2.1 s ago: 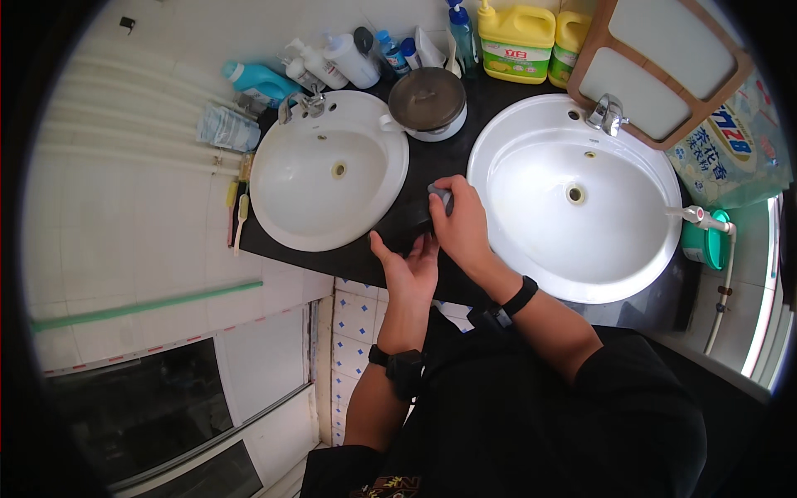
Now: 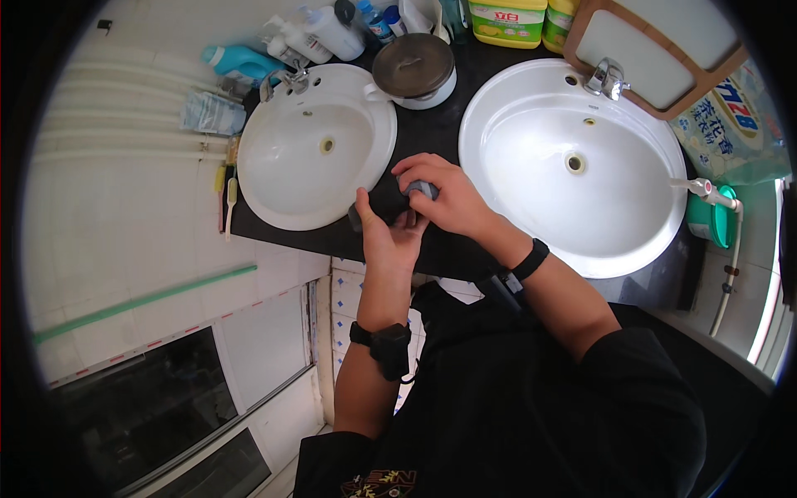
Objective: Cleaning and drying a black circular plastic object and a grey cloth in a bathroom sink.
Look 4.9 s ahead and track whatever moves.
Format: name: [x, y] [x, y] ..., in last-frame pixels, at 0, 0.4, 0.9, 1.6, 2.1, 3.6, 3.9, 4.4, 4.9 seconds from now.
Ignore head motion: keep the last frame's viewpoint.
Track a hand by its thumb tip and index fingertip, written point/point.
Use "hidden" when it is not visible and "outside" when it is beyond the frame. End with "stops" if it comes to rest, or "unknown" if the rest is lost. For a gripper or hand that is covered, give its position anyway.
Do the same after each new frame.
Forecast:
grey cloth: [422, 190] [416, 186] [432, 178] [439, 175] [442, 180] [441, 182] [441, 188] [439, 197] [533, 171]
right hand: [418, 192]/[408, 183] [409, 190]/[400, 182] [422, 182]/[414, 177] [435, 178]/[426, 173] [440, 167]/[430, 165] [432, 184]/[428, 178] [422, 177]/[420, 173] [425, 170]/[424, 167] [542, 142]/[535, 144]

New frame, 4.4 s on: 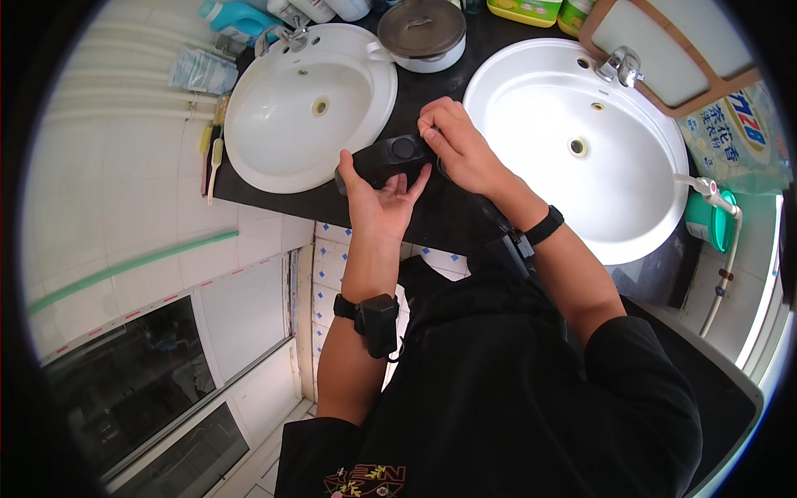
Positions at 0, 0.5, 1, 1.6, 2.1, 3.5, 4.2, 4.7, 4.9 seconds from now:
black circular plastic lid: [385, 161] [394, 163] [398, 170] [397, 177] [405, 172] [376, 170] [383, 175] [369, 193] [374, 185]
grey cloth: [440, 162] [536, 147] [598, 183] [604, 167] [468, 152] [389, 159] [416, 171] [395, 195] [407, 184]
left hand: [344, 149]/[383, 157] [344, 156]/[379, 162] [349, 156]/[379, 165] [354, 152]/[384, 162] [362, 148]/[391, 155] [349, 141]/[355, 152] [394, 201]/[357, 179] [399, 215]/[354, 188] [407, 212]/[356, 186]
right hand: [427, 131]/[426, 129] [549, 119]/[541, 120] [600, 162]/[597, 158] [608, 139]/[600, 142] [466, 158]/[461, 120] [404, 163]/[378, 124] [423, 160]/[400, 132] [373, 160]/[359, 150] [379, 153]/[362, 145]

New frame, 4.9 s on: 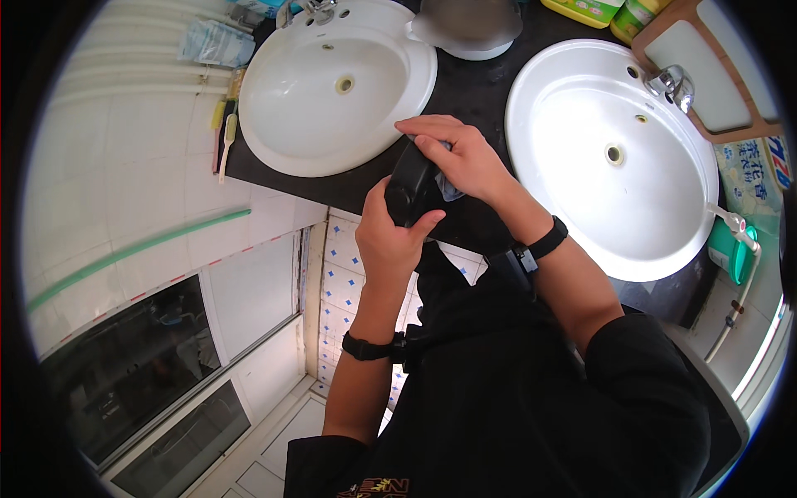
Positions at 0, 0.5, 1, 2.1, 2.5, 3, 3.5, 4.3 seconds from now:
black circular plastic lid: [410, 182] [411, 186] [436, 193] [412, 172] [429, 160] [407, 170] [389, 184] [425, 149]
grey cloth: [447, 184] [448, 189] [470, 186] [438, 199] [444, 196] [438, 171] [422, 175] [456, 166]
left hand: [445, 215]/[390, 181] [442, 220]/[390, 190] [440, 222]/[409, 199] [425, 185]/[404, 167] [434, 175]/[417, 153] [391, 130]/[398, 123] [317, 151]/[333, 137] [426, 176]/[415, 140]
right hand: [418, 147]/[399, 136] [422, 138]/[405, 133] [450, 134]/[429, 137] [423, 141]/[407, 138] [440, 139]/[425, 133] [426, 118]/[413, 118] [410, 123]/[401, 125] [451, 108]/[436, 108]

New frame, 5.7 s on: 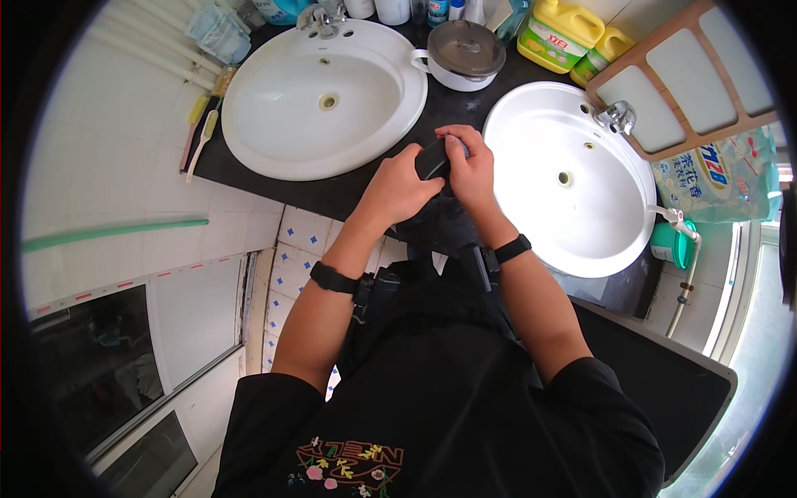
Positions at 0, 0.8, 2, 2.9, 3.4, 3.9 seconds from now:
black circular plastic lid: [432, 162] [451, 165] [449, 171] [440, 178] [443, 173] [447, 176]
grey cloth: [461, 149] [481, 155] [441, 318] [510, 169] [463, 156] [467, 185]
left hand: [440, 181]/[424, 167] [454, 186]/[438, 167] [462, 149]/[434, 132] [444, 162]/[424, 145] [452, 193]/[436, 170] [451, 198]/[439, 173]
right hand: [449, 139]/[442, 134] [473, 145]/[464, 137] [394, 269]/[397, 290] [516, 144]/[523, 126] [458, 145]/[450, 133] [468, 147]/[454, 146]

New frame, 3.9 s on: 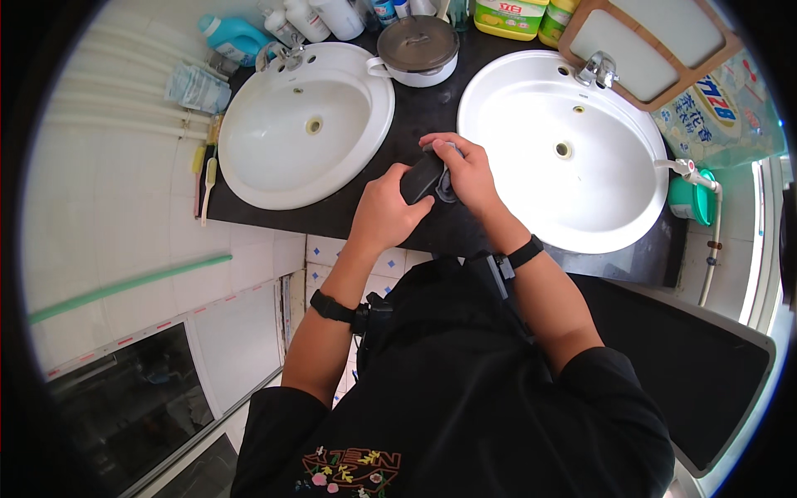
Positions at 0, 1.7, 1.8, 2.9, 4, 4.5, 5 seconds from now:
grey cloth: [446, 182] [401, 183] [398, 184] [431, 134] [456, 145] hidden hidden
left hand: [429, 199]/[413, 176] [411, 190]/[394, 166] [410, 190]/[394, 167] [427, 178]/[412, 160] [405, 165]/[409, 159] [407, 157]/[404, 157] [403, 156]/[405, 162]
right hand: [436, 144]/[425, 146] [390, 166]/[384, 159] [388, 168]/[384, 160] [434, 128]/[423, 120] [444, 134]/[440, 134] [444, 135]/[439, 135] [445, 140]/[439, 140]

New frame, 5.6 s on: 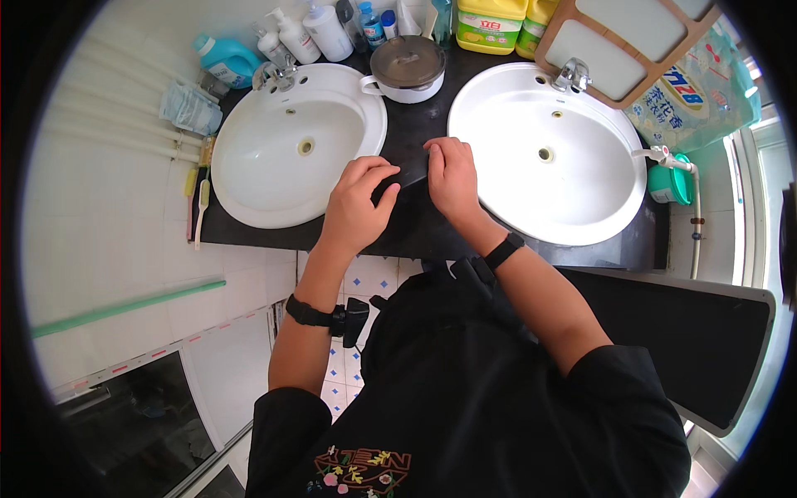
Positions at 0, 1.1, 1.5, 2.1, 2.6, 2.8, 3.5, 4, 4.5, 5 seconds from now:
black circular plastic lid: [406, 177] [388, 188] [381, 195] [372, 205] [383, 196] [389, 192] [394, 173] [377, 194] [372, 235] [374, 193]
grey cloth: hidden hidden hidden hidden hidden hidden [420, 180] [414, 176] [408, 171] [402, 167]
left hand: [392, 183]/[393, 166] [368, 146]/[364, 152] [537, 147]/[533, 145] [532, 153]/[549, 153] [489, 120]/[525, 82] [428, 110]/[411, 73] [400, 199]/[391, 172] [388, 215]/[379, 181] [378, 207]/[376, 191] [393, 207]/[385, 185]
right hand: [434, 149]/[429, 150] [420, 149]/[418, 149] [419, 153]/[416, 149] [407, 164]/[406, 162] [409, 162]/[410, 157] [422, 145]/[417, 143] [418, 140]/[406, 142] [402, 152]/[397, 152] [370, 183]/[372, 177] [388, 159]/[382, 157]

